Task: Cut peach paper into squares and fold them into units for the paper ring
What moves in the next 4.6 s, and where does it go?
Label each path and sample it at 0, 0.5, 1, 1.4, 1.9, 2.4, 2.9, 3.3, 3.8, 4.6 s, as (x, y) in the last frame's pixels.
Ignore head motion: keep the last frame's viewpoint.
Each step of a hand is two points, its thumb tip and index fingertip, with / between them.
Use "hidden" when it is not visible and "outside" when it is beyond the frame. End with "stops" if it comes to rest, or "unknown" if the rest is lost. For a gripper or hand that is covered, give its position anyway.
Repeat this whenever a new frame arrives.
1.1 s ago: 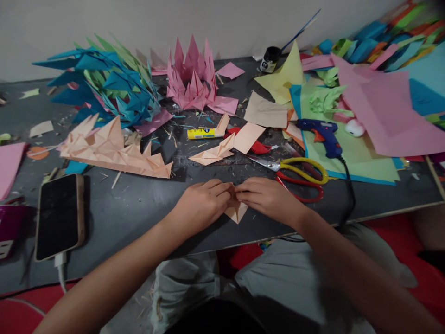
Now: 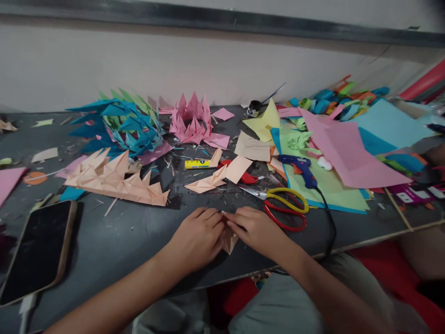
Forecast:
small folded peach paper unit: (229, 237) (225, 233) (225, 236) (230, 235) (232, 227) (230, 224) stops
left hand: (223, 232)/(225, 227) (216, 235)/(210, 242) (221, 224)/(229, 217) (224, 222)/(222, 223) (226, 217)/(226, 222) (218, 220)/(222, 219) (215, 220)/(221, 221) (213, 220)/(216, 223) (208, 225)/(210, 225) (215, 225)/(213, 225)
right hand: (229, 223)/(224, 218) (228, 219)/(227, 225) (230, 242)/(226, 217) (235, 229)/(231, 220) (237, 219)/(234, 206) (237, 223)/(228, 209) (232, 220)/(223, 214) (233, 222)/(223, 220) (230, 222)/(221, 220) (234, 214)/(238, 223)

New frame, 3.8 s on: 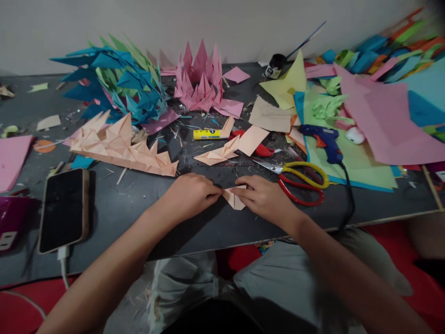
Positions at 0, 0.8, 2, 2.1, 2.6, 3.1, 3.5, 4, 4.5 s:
small folded peach paper unit: (235, 198) (237, 197) (241, 189) stops
left hand: (217, 196)/(218, 197) (224, 196)/(221, 197) (231, 203)/(235, 201) (231, 203)/(236, 200) (231, 206)/(232, 205) (234, 208)/(238, 203) (238, 210)/(239, 203) (236, 205)/(241, 203) (236, 208)/(240, 202)
right hand: (239, 194)/(229, 192) (245, 186)/(247, 195) (244, 200)/(241, 203) (242, 196)/(241, 200) (242, 193)/(247, 198) (252, 188)/(250, 192) (247, 192)/(247, 191) stops

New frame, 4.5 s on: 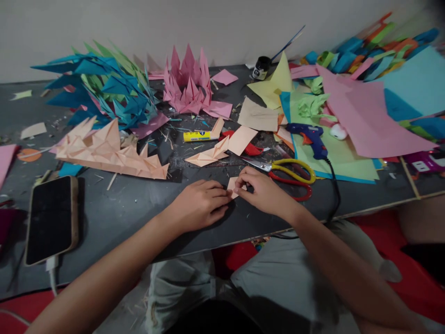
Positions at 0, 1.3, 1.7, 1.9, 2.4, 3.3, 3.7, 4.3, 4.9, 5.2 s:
small folded peach paper unit: (234, 187) (231, 187) (223, 194) (225, 187) (238, 199) (230, 200) (230, 200) (232, 199) (225, 188) (226, 189)
left hand: (228, 207)/(232, 202) (227, 201)/(228, 203) (222, 188)/(229, 179) (221, 182)/(223, 173) (227, 192)/(229, 194) (219, 196)/(223, 198) (216, 201)/(215, 202) (218, 205)/(219, 200) (226, 197)/(224, 196) (224, 198)/(225, 194)
right hand: (238, 188)/(240, 193) (241, 188)/(234, 186) (233, 191)/(232, 191) (231, 188)/(232, 176) (234, 190)/(229, 184) (238, 199)/(226, 201) (237, 199)/(226, 199) (241, 195)/(236, 199) (239, 196)/(232, 196) (243, 193)/(228, 194)

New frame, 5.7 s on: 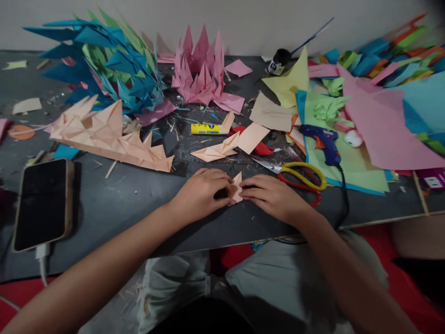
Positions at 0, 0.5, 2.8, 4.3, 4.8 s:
small folded peach paper unit: (236, 189) (233, 190) (230, 177) (225, 194) (225, 193)
spiky peach origami chain: (109, 137) (109, 137) (109, 137) (126, 151) (134, 155)
left hand: (234, 202)/(230, 194) (233, 204)/(228, 201) (221, 185)/(228, 175) (154, 182)/(160, 176) (149, 195)/(159, 189)
right hand: (247, 196)/(239, 198) (238, 194)/(237, 195) (278, 237)/(251, 227) (219, 201)/(233, 171) (222, 197)/(239, 168)

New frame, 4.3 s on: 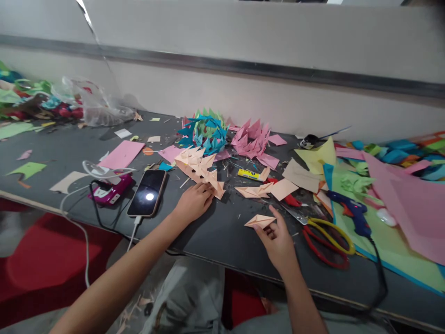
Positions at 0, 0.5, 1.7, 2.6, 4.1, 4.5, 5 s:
spiky peach origami chain: (200, 172) (204, 175) (231, 197) (270, 173) stops
left hand: (212, 196)/(214, 193) (208, 203)/(212, 202) (221, 216)/(216, 206) (257, 189)/(254, 187) (257, 192)/(256, 191) stops
right hand: (256, 224)/(269, 206) (259, 222)/(274, 205) (227, 224)/(221, 223) (259, 192)/(258, 188) (259, 196)/(260, 193) (259, 195)/(263, 198) (259, 195)/(260, 192)

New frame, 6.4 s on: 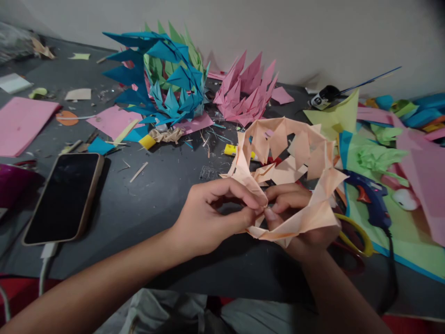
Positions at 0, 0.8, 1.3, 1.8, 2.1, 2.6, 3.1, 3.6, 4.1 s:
spiky peach origami chain: (289, 179) (276, 182) (281, 177) (297, 187) (299, 184) (303, 180) (305, 168) (301, 164) (322, 209)
left hand: (260, 213)/(258, 213) (255, 189)/(243, 183) (245, 182)/(234, 177) (259, 223)/(274, 197) (264, 223)/(264, 220) (263, 220)/(268, 219) (269, 218)/(265, 209) (266, 212)/(258, 192) (265, 216)/(272, 202)
right hand: (263, 211)/(272, 216) (269, 205)/(276, 210) (277, 206)/(292, 214) (272, 206)/(281, 209) (268, 207)/(276, 210) (272, 197)/(280, 198) (272, 194)/(274, 194) (269, 207)/(269, 199) (263, 208)/(266, 194)

